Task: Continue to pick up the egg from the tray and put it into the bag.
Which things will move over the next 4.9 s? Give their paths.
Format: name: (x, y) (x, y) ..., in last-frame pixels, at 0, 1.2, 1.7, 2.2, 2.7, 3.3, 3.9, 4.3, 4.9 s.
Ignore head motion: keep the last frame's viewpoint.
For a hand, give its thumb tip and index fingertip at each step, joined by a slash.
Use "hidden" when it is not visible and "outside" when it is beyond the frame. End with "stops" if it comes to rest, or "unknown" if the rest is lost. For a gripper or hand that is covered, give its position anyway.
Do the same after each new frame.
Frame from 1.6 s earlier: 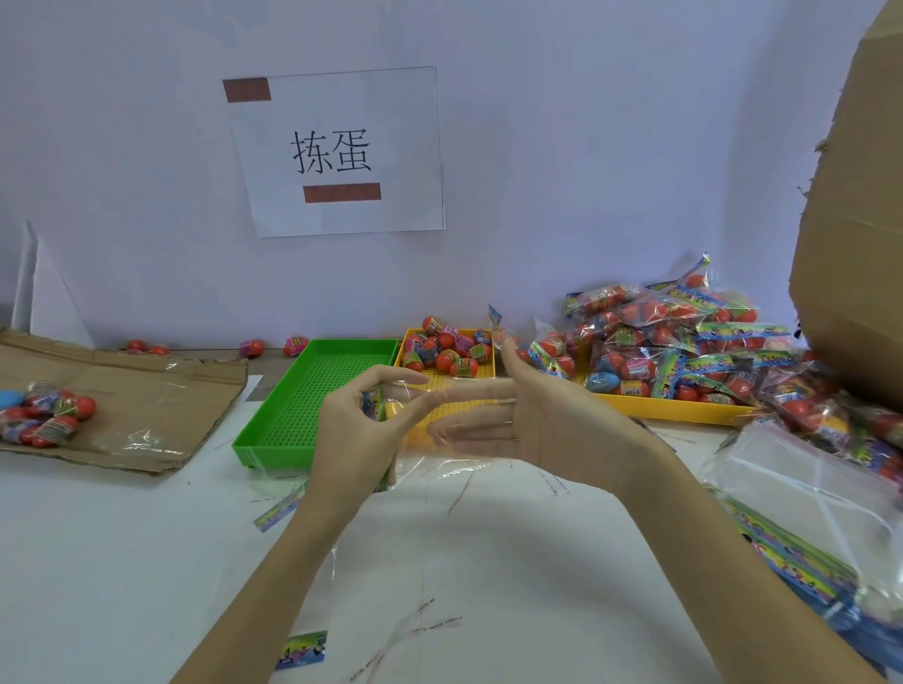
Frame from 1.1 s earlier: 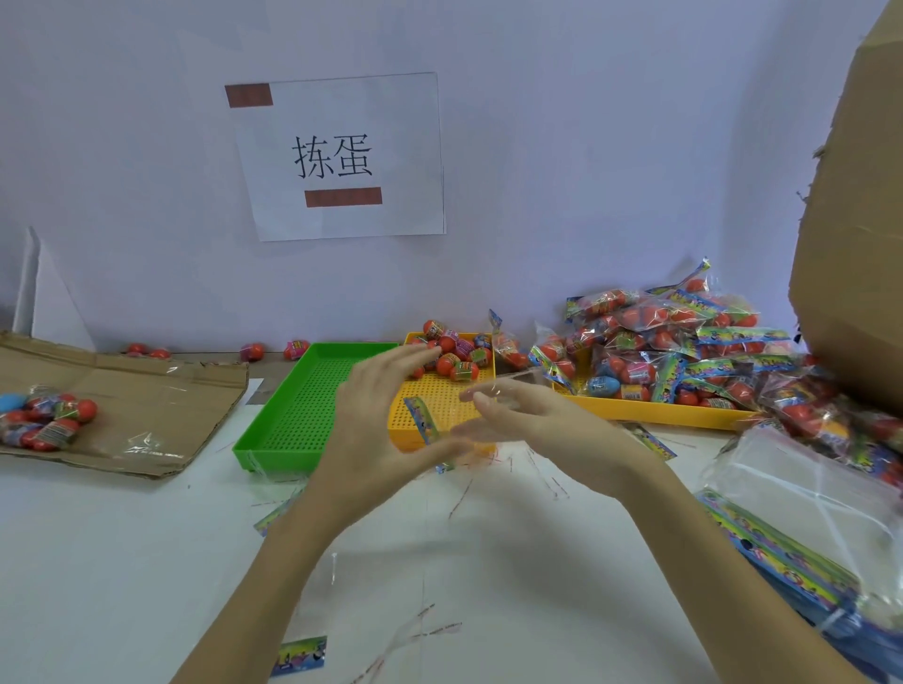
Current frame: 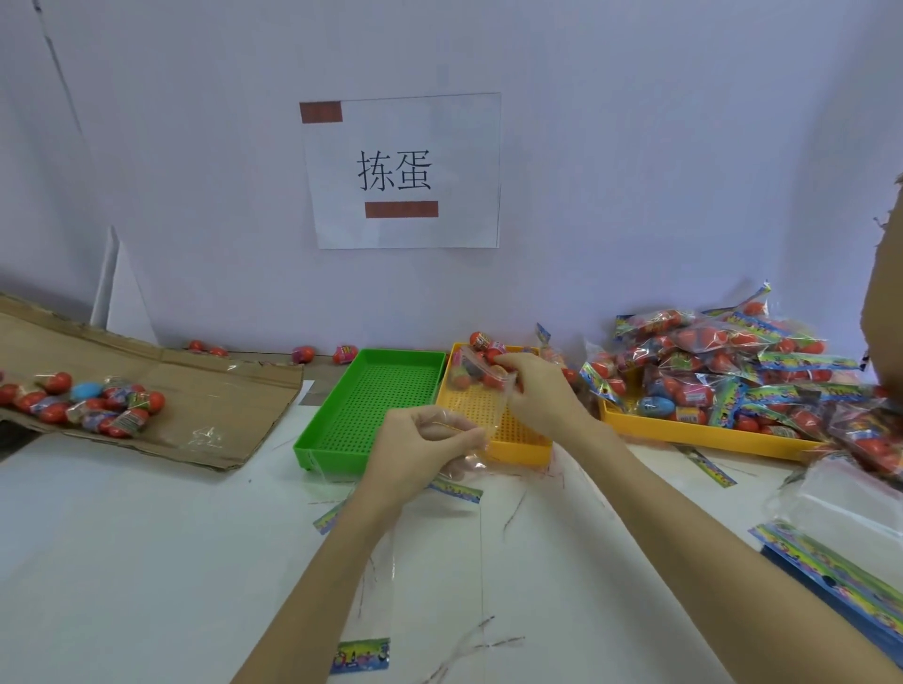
clear plastic bag with colorful header: (466, 437) (491, 446) (492, 452) (487, 463) (480, 476) (448, 433) (449, 435) (461, 440) (489, 460)
red toy egg with printed wrapper: (495, 377) (530, 382) (518, 391) (491, 425) (476, 442) (442, 445) (445, 451) (452, 450) (475, 473)
red toy egg with printed wrapper: (498, 376) (498, 376) (498, 376) (498, 376) (498, 376) (498, 376) (499, 363) (521, 364) (507, 409)
left hand: (484, 434)/(475, 433) (520, 456)/(510, 449) (533, 442)/(524, 404) (520, 437)/(518, 423) (501, 445)/(519, 427) (455, 392)/(447, 383) (450, 390)/(454, 380) (453, 386)/(470, 377) (472, 400)/(500, 393)
right hand: (510, 381)/(498, 355) (537, 394)/(539, 363) (525, 402)/(532, 377) (511, 418)/(499, 400) (499, 435)/(488, 431) (527, 393)/(508, 388) (493, 369)/(489, 353) (529, 369)/(531, 346) (512, 420)/(507, 389)

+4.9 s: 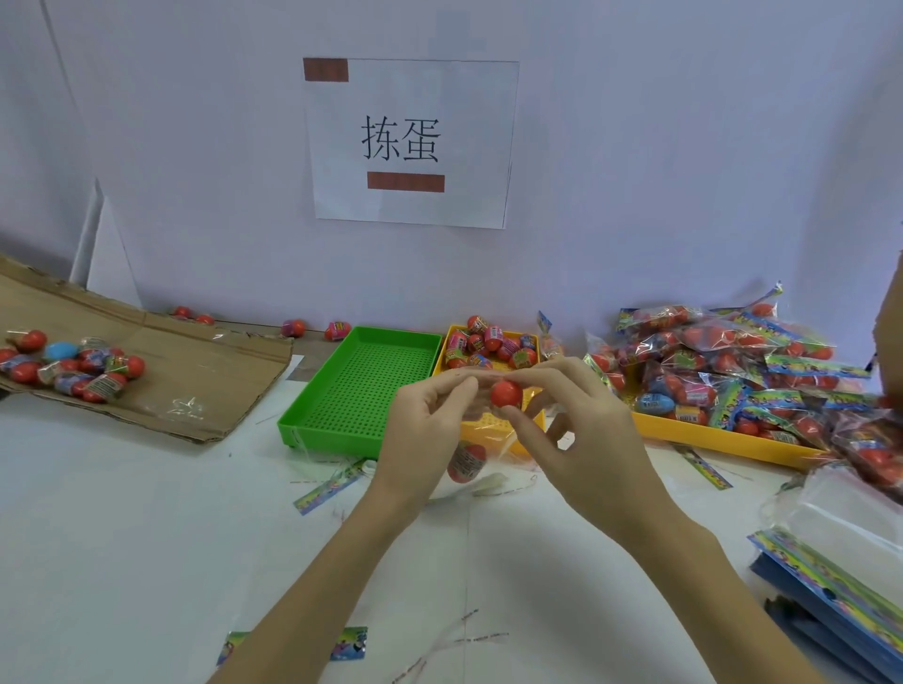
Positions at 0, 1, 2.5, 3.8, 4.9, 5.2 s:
clear plastic bag with colorful header: (483, 448) (487, 443) (491, 435) (483, 449) (486, 451) (496, 470)
red toy egg with printed wrapper: (467, 461) (459, 460) (489, 432) (486, 457) (495, 460) (514, 481)
red toy egg with printed wrapper: (505, 396) (483, 432) (517, 397) (493, 421) (479, 443) (485, 469)
left hand: (468, 385)/(499, 379) (474, 356)/(501, 362) (491, 411)/(483, 419) (500, 446)/(499, 388) (496, 418)/(492, 390) (502, 431)/(508, 421)
right hand: (510, 408)/(506, 376) (474, 449)/(482, 418) (517, 399)/(527, 383) (514, 413)/(508, 401) (515, 412)/(504, 400) (521, 416)/(508, 423)

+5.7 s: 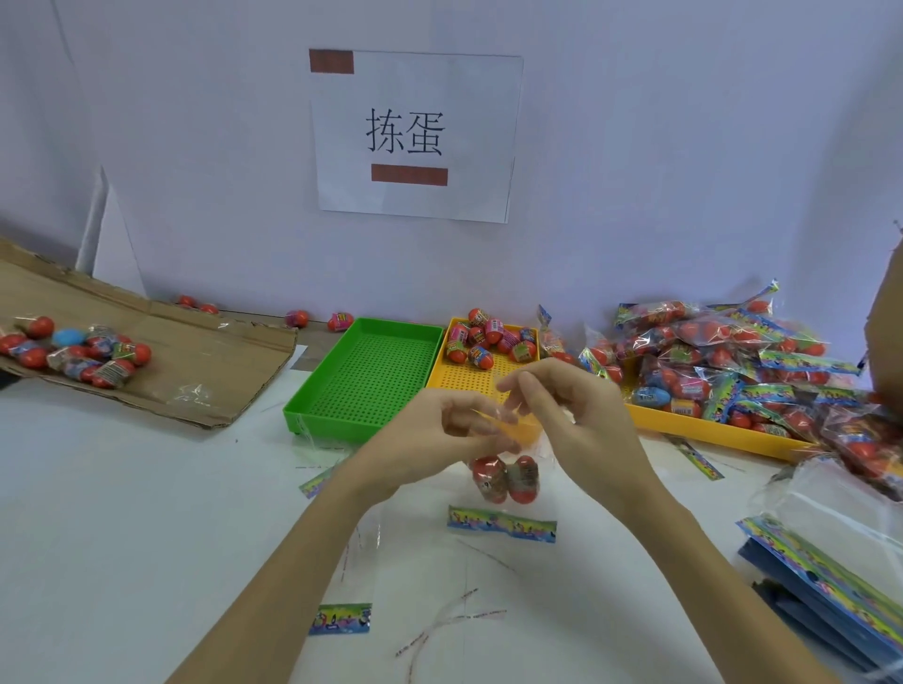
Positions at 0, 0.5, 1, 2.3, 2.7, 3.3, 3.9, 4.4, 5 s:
clear plastic bag with colorful header: (505, 472) (476, 436) (474, 440) (471, 468) (476, 475) (475, 466) (468, 462) (480, 451) (452, 427)
red toy egg with printed wrapper: (523, 479) (490, 445) (490, 445) (476, 482) (489, 495) (482, 487) (471, 484) (493, 471) (469, 442)
red toy egg with printed wrapper: (490, 478) (462, 447) (463, 447) (450, 463) (459, 478) (454, 471) (449, 462) (466, 461) (443, 443)
red toy egg with blue wrapper: (481, 358) (510, 347) (541, 335) (507, 385) (512, 383) (498, 398) (480, 441) (493, 412) (438, 399)
left hand: (511, 443)/(515, 421) (480, 411)/(476, 393) (482, 410)/(476, 392) (499, 414)/(491, 385) (497, 400)/(496, 364) (483, 381)/(486, 383) (476, 379)/(476, 383) (513, 427)/(507, 389) (474, 403)/(460, 378)
right hand: (524, 379)/(505, 386) (481, 367)/(467, 342) (531, 339)/(543, 320) (502, 395)/(510, 367) (512, 398)/(511, 366) (500, 414)/(496, 378) (481, 430)/(484, 412) (509, 395)/(510, 394) (493, 363)/(470, 348)

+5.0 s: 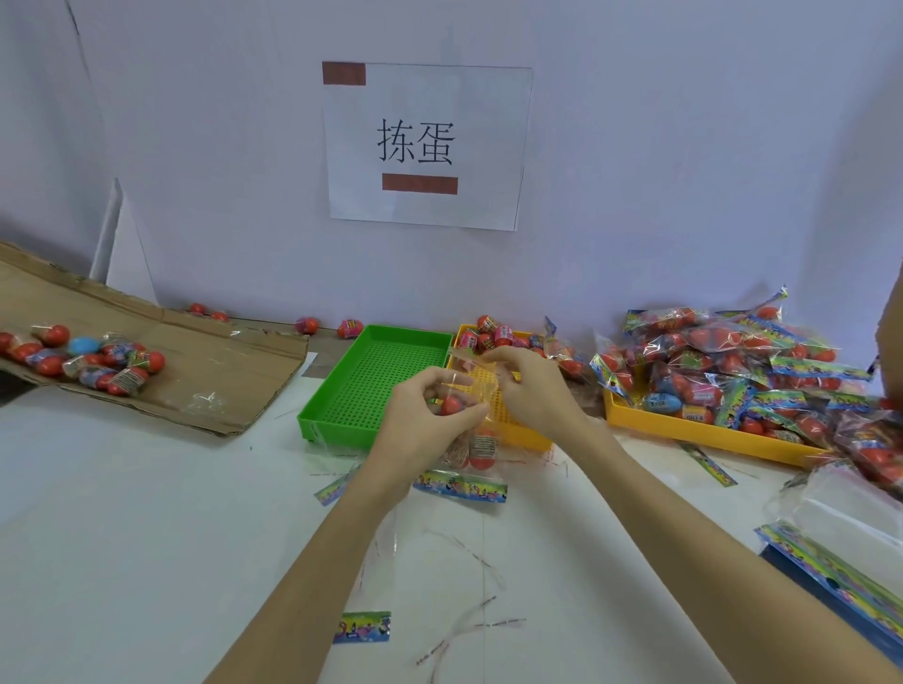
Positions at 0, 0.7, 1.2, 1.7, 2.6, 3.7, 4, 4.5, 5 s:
clear plastic bag with colorful header: (466, 434) (467, 448) (493, 468) (497, 475) (505, 473) (525, 455) (527, 460) (538, 477) (537, 487)
red toy egg with printed wrapper: (483, 448) (486, 455) (507, 481) (508, 487) (522, 484) (542, 478) (546, 485) (558, 497) (557, 503)
red toy egg with printed wrapper: (457, 450) (459, 454) (480, 473) (483, 478) (493, 476) (506, 480) (510, 486) (521, 491) (521, 504)
red toy egg with blue wrapper: (451, 406) (455, 413) (483, 428) (491, 431) (505, 436) (515, 450) (519, 454) (537, 466) (531, 472)
red toy egg with green wrapper: (463, 360) (530, 337) (532, 400) (525, 420) (538, 446) (548, 444) (553, 447) (568, 459) (563, 463)
left hand: (488, 410)/(473, 385) (493, 410)/(480, 385) (533, 432)/(517, 399) (535, 434)/(525, 402) (528, 455)/(528, 404) (510, 396)/(510, 408) (509, 398)/(513, 404) (524, 409)/(546, 414) (534, 417)/(549, 428)
right hand: (504, 369)/(481, 355) (528, 332)/(527, 317) (537, 415)/(523, 385) (528, 423)/(516, 400) (545, 439)/(535, 381) (563, 400)/(567, 408) (574, 400)/(596, 393) (553, 407)/(550, 389) (554, 419)/(542, 405)

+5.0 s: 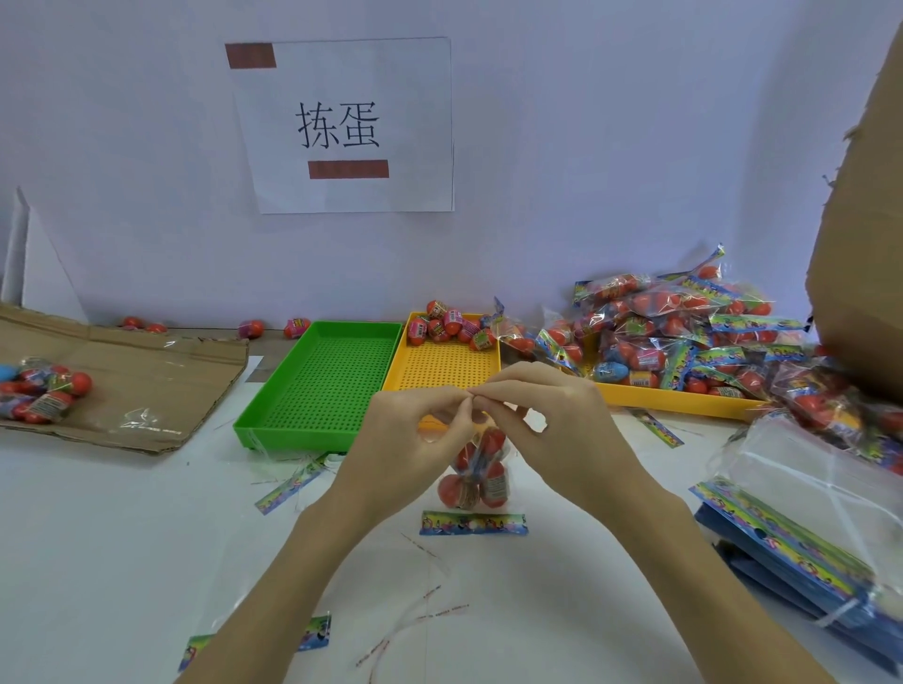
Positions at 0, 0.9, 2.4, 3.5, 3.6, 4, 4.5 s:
clear plastic bag with colorful header: (474, 471) (460, 431) (452, 440) (473, 457) stops
red toy egg with printed wrapper: (494, 485) (478, 448) (472, 457) (494, 469) (492, 464) stops
red toy egg with printed wrapper: (459, 491) (446, 458) (436, 462) (458, 479) (457, 475) stops
red toy egg with blue wrapper: (467, 457) (453, 429) (443, 432) (457, 442) (457, 441) (455, 441) (457, 434)
red toy egg with green wrapper: (490, 446) (476, 418) (467, 420) (485, 427) stops
left hand: (465, 401)/(483, 410) (419, 379)/(443, 389) (406, 392)/(438, 385) (428, 406)/(432, 394) (428, 406)/(432, 392) (418, 413)/(428, 392) (402, 406)/(431, 402)
right hand: (487, 401)/(475, 387) (613, 359)/(612, 363) (491, 399)/(487, 401) (513, 400)/(505, 386) (515, 402)/(504, 387) (520, 410)/(505, 401) (541, 402)/(505, 400)

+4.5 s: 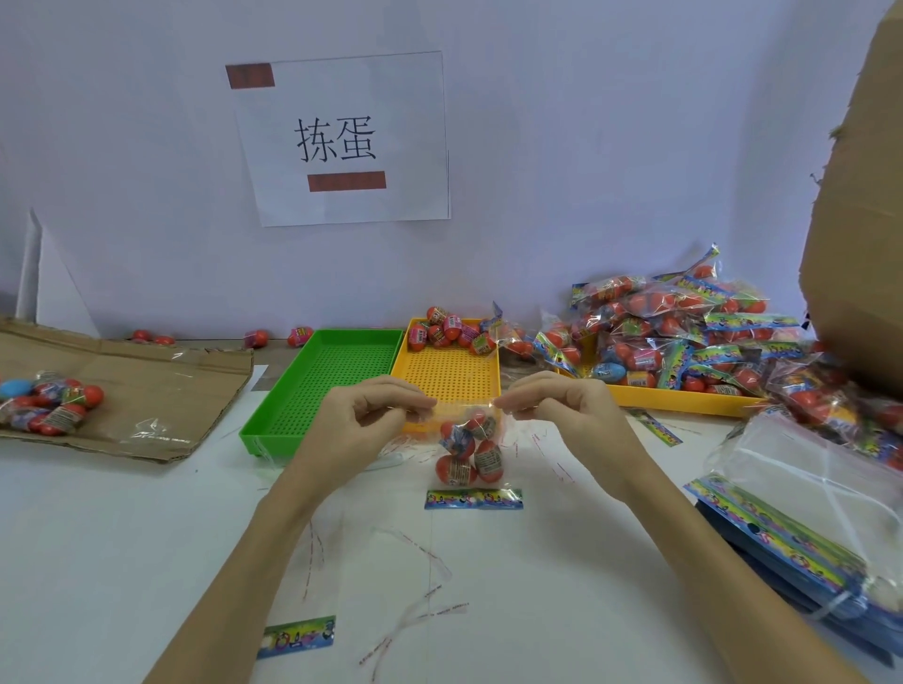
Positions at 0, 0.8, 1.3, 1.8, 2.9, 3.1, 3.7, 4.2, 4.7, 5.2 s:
clear plastic bag with colorful header: (471, 454) (482, 439) (454, 419) (464, 425) (473, 370) (473, 368) (470, 394) (481, 406) (445, 395) (508, 372)
red toy egg with printed wrapper: (488, 461) (499, 450) (470, 400) (478, 414) (483, 351) (483, 352) (483, 377) (495, 388) (452, 374) (522, 365)
red toy egg with printed wrapper: (454, 471) (468, 460) (468, 435) (486, 443) (495, 378) (497, 382) (494, 409) (502, 423) (459, 406) hidden
red toy egg with blue wrapper: (456, 437) (461, 432) (439, 425) (451, 439) (463, 386) (463, 391) (455, 412) (464, 420) (426, 409) (486, 386)
red toy egg with green wrapper: (481, 426) (483, 417) (429, 399) (437, 414) (445, 367) (447, 372) (448, 381) (456, 388) (420, 378) hidden
left hand: (402, 411)/(429, 406) (434, 395)/(431, 361) (426, 380)/(420, 385) (432, 392)/(430, 391) (450, 403)/(442, 365) (450, 413)/(440, 365) (442, 381)/(445, 374) (442, 378)/(449, 382) (403, 369)/(404, 362) (464, 391)/(447, 368)
right hand: (537, 403)/(502, 402) (497, 396)/(495, 371) (487, 396)/(489, 406) (503, 393)/(507, 411) (522, 377)/(514, 385) (524, 370)/(521, 383) (505, 376)/(508, 405) (522, 367)/(536, 411) (517, 367)/(523, 389) (507, 383)/(493, 368)

